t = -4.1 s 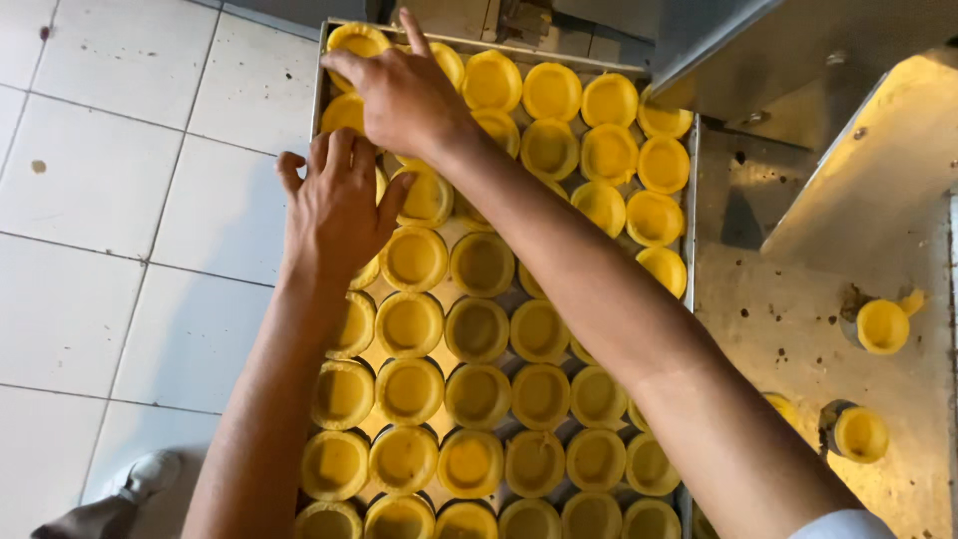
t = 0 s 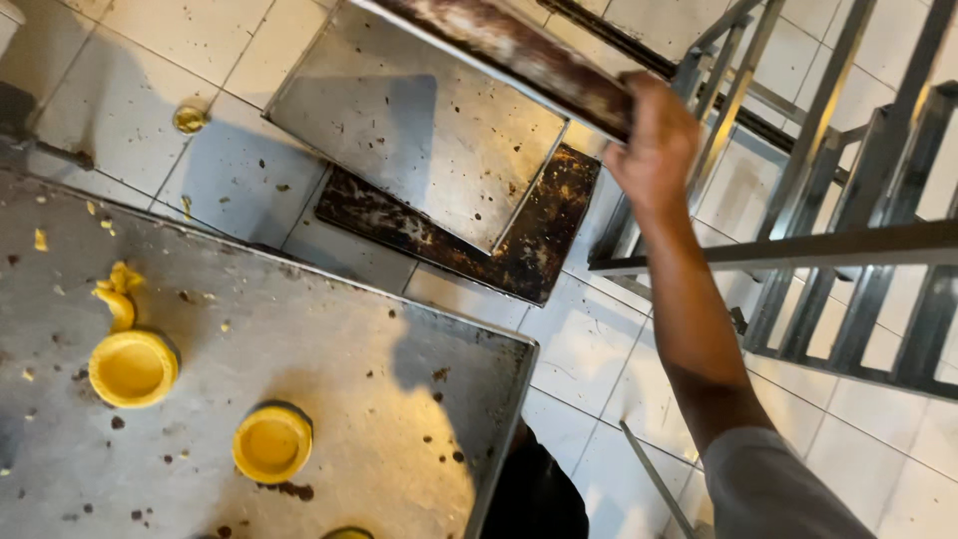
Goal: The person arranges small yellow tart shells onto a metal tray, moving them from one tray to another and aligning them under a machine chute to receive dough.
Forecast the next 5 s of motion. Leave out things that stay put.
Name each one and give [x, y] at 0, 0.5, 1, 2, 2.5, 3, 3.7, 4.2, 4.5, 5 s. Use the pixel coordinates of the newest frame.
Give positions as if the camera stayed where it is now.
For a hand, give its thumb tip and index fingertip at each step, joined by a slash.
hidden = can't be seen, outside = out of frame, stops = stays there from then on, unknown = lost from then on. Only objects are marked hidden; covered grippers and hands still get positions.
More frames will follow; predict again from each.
large metal baking tray with browned rim: [494, 52] [424, 39] outside outside outside outside outside outside outside outside
crumb-speckled steel tray: [239, 389] [239, 389] [239, 389] [239, 389] [239, 389] [241, 407] [216, 421] [216, 444] [221, 433] [200, 472]
right hand: [616, 113]/[627, 89] [607, 89]/[600, 58] outside outside unknown

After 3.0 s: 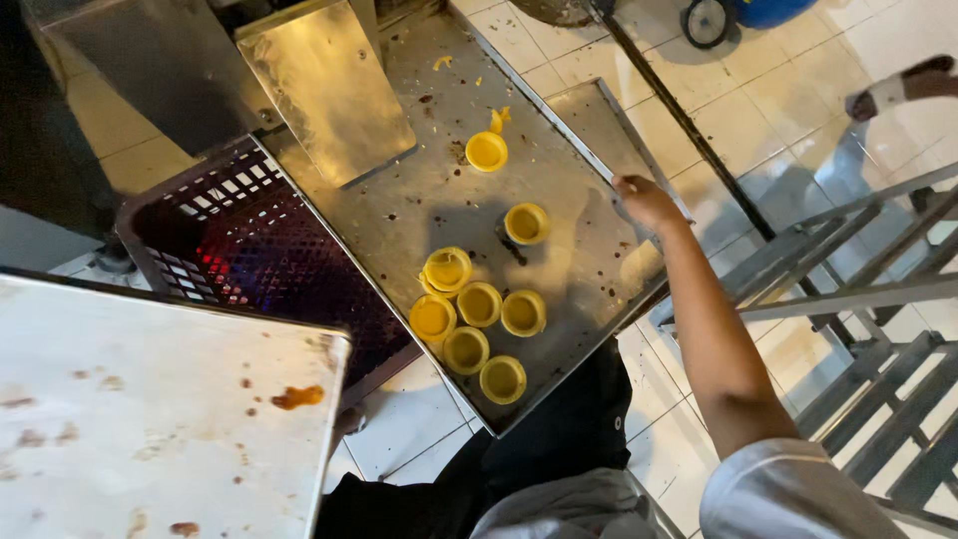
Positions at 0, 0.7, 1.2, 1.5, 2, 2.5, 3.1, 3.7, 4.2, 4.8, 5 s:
large metal baking tray with browned rim: [157, 412] [202, 370] [205, 366] [208, 371] [212, 387] stops
yellow tart shell: [525, 223] [525, 223] [525, 223] [525, 223] [525, 223] [518, 247] [412, 389] [228, 481] stops
yellow tart shell: [446, 271] [446, 271] [446, 271] [446, 271] [446, 271] [446, 271] [442, 270] [462, 271] [464, 375] [456, 405] [458, 405]
left hand: [63, 479]/[87, 502] outside outside outside outside [343, 500]/[318, 470] [411, 401]/[400, 381] [312, 494]/[266, 480] [458, 378]/[451, 359] [441, 413]/[452, 408] [444, 407]/[447, 399]
right hand: [610, 185]/[617, 186] [600, 195]/[603, 209] [603, 202]/[602, 211] [605, 206]/[609, 223] [612, 200]/[616, 178] [519, 258]/[530, 234] [464, 290]/[464, 274] [464, 279]/[472, 264] [453, 358]/[444, 356] [446, 390]/[438, 384] [448, 389]/[441, 381]

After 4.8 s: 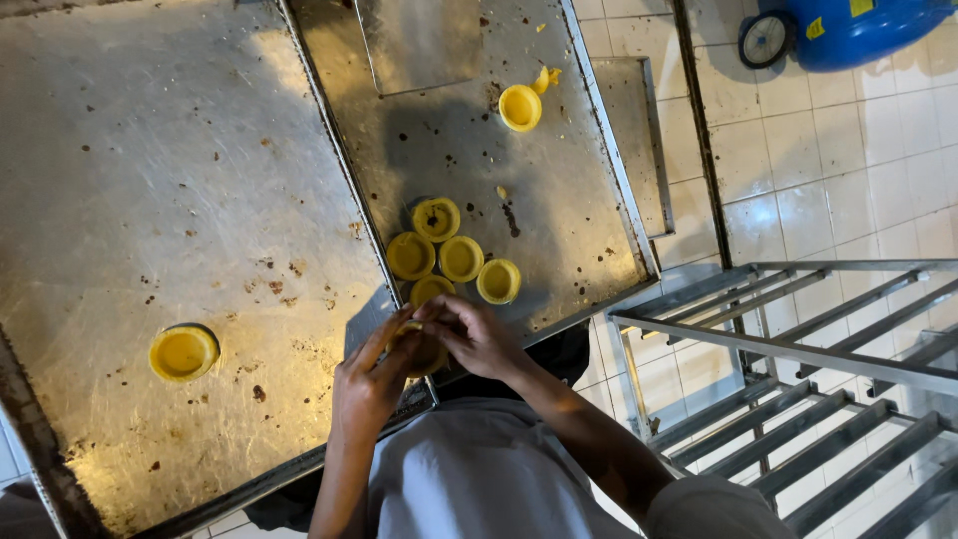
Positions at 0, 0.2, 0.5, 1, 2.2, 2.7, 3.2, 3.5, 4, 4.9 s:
yellow tart shell: [181, 353] [181, 353] [181, 353] [181, 353] [181, 353] [177, 349] [109, 318] [84, 234] [50, 338] [50, 338]
yellow tart shell: [424, 344] [425, 345] [456, 328] [546, 281] [539, 261] stops
yellow tart shell: [410, 256] [410, 256] [410, 256] [410, 256] [410, 256] [410, 256] [410, 256] [407, 271] [313, 385] [208, 385]
yellow tart shell: [436, 219] [436, 219] [436, 219] [438, 214] [422, 255] [340, 220] [162, 215] [155, 214] [87, 280] [87, 280]
yellow tart shell: [461, 259] [461, 259] [461, 259] [461, 259] [461, 259] [461, 259] [461, 259] [461, 259] [461, 259] [456, 300]
yellow tart shell: hidden hidden hidden [413, 2] [413, 2] [449, 168] [334, 198] [320, 220] stops
yellow tart shell: hidden hidden hidden hidden hidden hidden hidden [433, 161] [427, 226] [266, 366]
left hand: [411, 352]/[423, 350] [415, 346]/[421, 340] [407, 324]/[414, 326] [441, 227]/[419, 192] [433, 292]/[422, 268] [295, 340]/[226, 329] [207, 298]/[124, 295] [179, 252]/[135, 222] [383, 407]/[345, 364] [303, 418]/[271, 376]
right hand: [422, 333]/[417, 324] [423, 331]/[418, 322] [478, 310]/[460, 300] [564, 271]/[556, 262] [468, 182]/[487, 152] [439, 199]/[444, 176] [418, 249]/[426, 218] [416, 280]/[414, 269] [440, 239]/[447, 223] [461, 309]/[464, 299]

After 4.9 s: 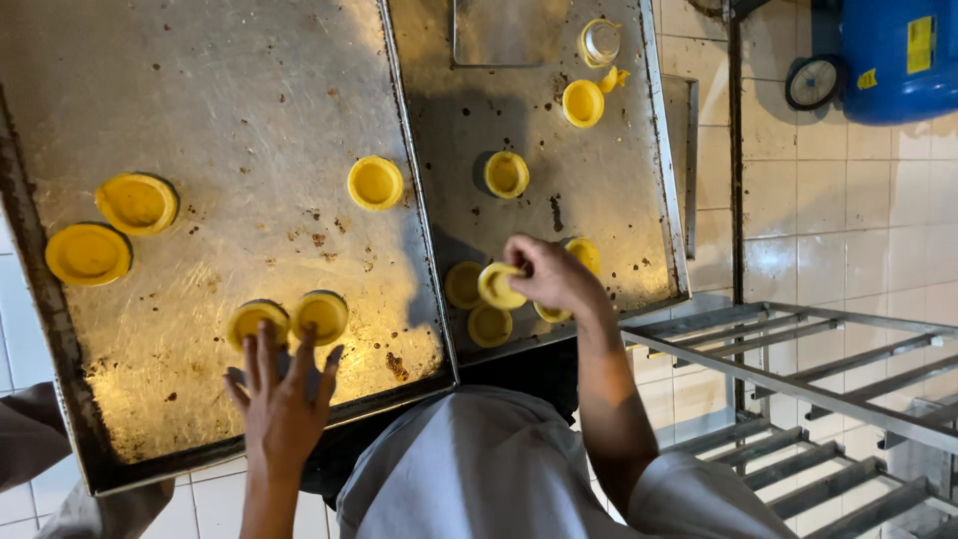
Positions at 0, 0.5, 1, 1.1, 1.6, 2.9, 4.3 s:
yellow tart shell: [582, 256] [582, 256] [582, 256] [582, 256] [582, 256] [584, 264] [363, 263]
yellow tart shell: [257, 325] [153, 357] stops
yellow tart shell: [501, 284] [364, 289] [323, 286] [343, 285] [289, 288] [250, 304] [250, 304]
yellow tart shell: [552, 307] [552, 307] [552, 307] [552, 307] [552, 307] [552, 307] [507, 165]
yellow tart shell: [465, 284] [465, 284] [486, 284] [489, 281] [274, 200] stops
yellow tart shell: [319, 316] [220, 333] stops
yellow tart shell: [506, 174] [502, 188] [402, 274] [404, 264] [355, 284] [309, 278] [309, 278]
yellow tart shell: hidden hidden [512, 157] [512, 157] [510, 173] [343, 333] [318, 355]
yellow tart shell: hidden hidden hidden hidden hidden [496, 128] [308, 246]
left hand: [335, 376]/[309, 329] [420, 354]/[390, 309] [410, 338]/[372, 283] [423, 345]/[401, 291] [368, 327]/[339, 290] [398, 375]/[365, 327] [298, 262]/[267, 224]
right hand: [504, 294]/[510, 285] [507, 194]/[527, 182] [498, 301]/[503, 284] [494, 283]/[497, 266] [517, 190]/[537, 170] [572, 276]/[595, 259] [496, 184]/[518, 157]

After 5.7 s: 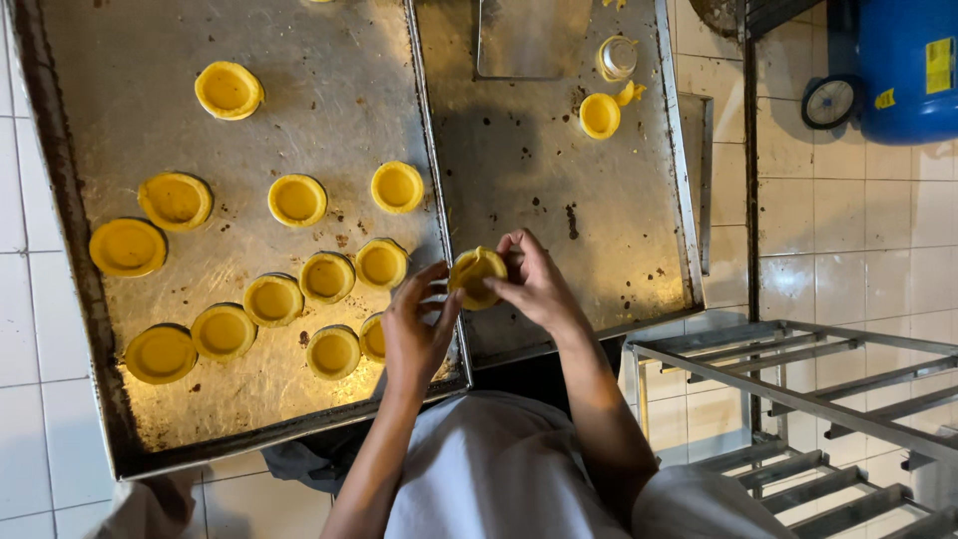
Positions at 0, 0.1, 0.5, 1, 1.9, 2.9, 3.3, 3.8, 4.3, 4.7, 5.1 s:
yellow tart shell: [600, 115] [600, 115] [600, 115] [600, 115] [600, 115] [600, 115] [590, 117] [584, 114] [479, 157] [312, 146] [312, 146]
yellow tart shell: [374, 337] [374, 337] [374, 337] [374, 337] [374, 337] [374, 337] [395, 342] stops
yellow tart shell: [477, 279] [476, 279] [465, 280] [475, 274] [358, 61] stops
yellow tart shell: hidden hidden hidden hidden hidden [269, 82] [257, 64] stops
left hand: [462, 303]/[446, 274] [459, 299]/[447, 277] [437, 288]/[435, 281] [448, 291]/[449, 281] [480, 333]/[477, 323] [475, 358]/[481, 328] [421, 347]/[427, 317] [424, 349]/[429, 322] [339, 290]/[341, 273] [237, 59]/[200, 41] [264, 65]/[244, 51]
right hand: [486, 292]/[498, 257] [485, 295]/[494, 252] [482, 293]/[485, 245] [482, 288]/[484, 247] [471, 169]/[481, 121] [516, 137]/[527, 113] [605, 134]/[617, 138] [586, 127]/[602, 139] [484, 156]/[489, 132] [363, 149]/[363, 112] [414, 165]/[415, 141]

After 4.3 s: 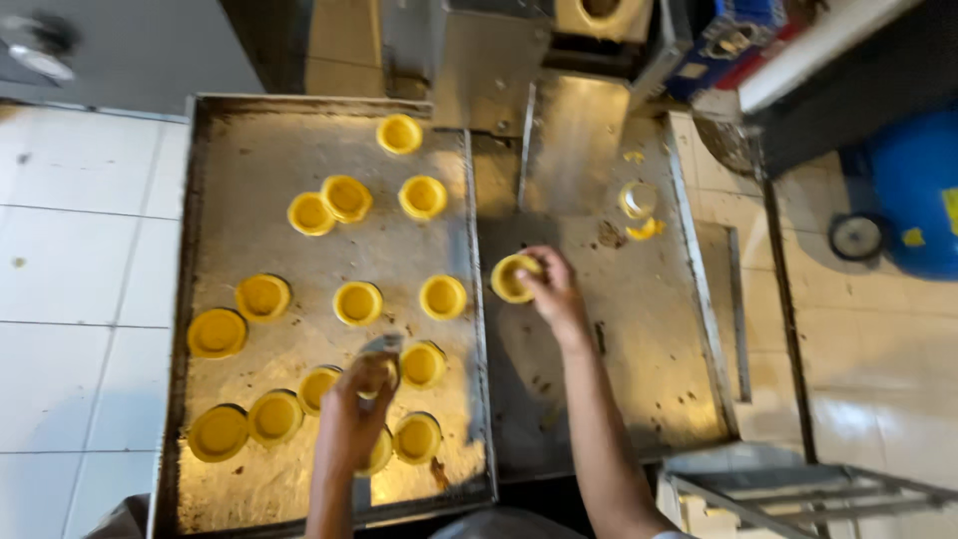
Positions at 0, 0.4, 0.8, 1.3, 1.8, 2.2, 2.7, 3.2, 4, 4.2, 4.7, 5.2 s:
yellow tart shell: [516, 279] [377, 262] stops
yellow tart shell: [346, 199] [346, 199] [350, 201] [417, 308] [439, 364] [438, 357] [439, 381] [459, 404] [459, 408] [456, 416] [465, 432] [441, 408]
left hand: [384, 389]/[388, 373] [334, 196]/[309, 182] [352, 200]/[339, 190] [419, 314]/[406, 294] [440, 369]/[432, 340] [437, 363]/[420, 333] [440, 384]/[432, 357] [472, 421]/[448, 384] [466, 425]/[453, 396] [463, 420]/[458, 400] [475, 441]/[453, 396] [443, 413]/[423, 379]
right hand: [521, 279]/[527, 260] [420, 268]/[424, 239] [461, 285]/[464, 265] [459, 322]/[462, 286] [479, 366]/[476, 349] [482, 373]/[475, 349] [474, 375]/[466, 357] [488, 378]/[484, 367] [482, 379]/[474, 370] [473, 390]/[463, 390] [462, 419]/[462, 417] [477, 407]/[474, 394]

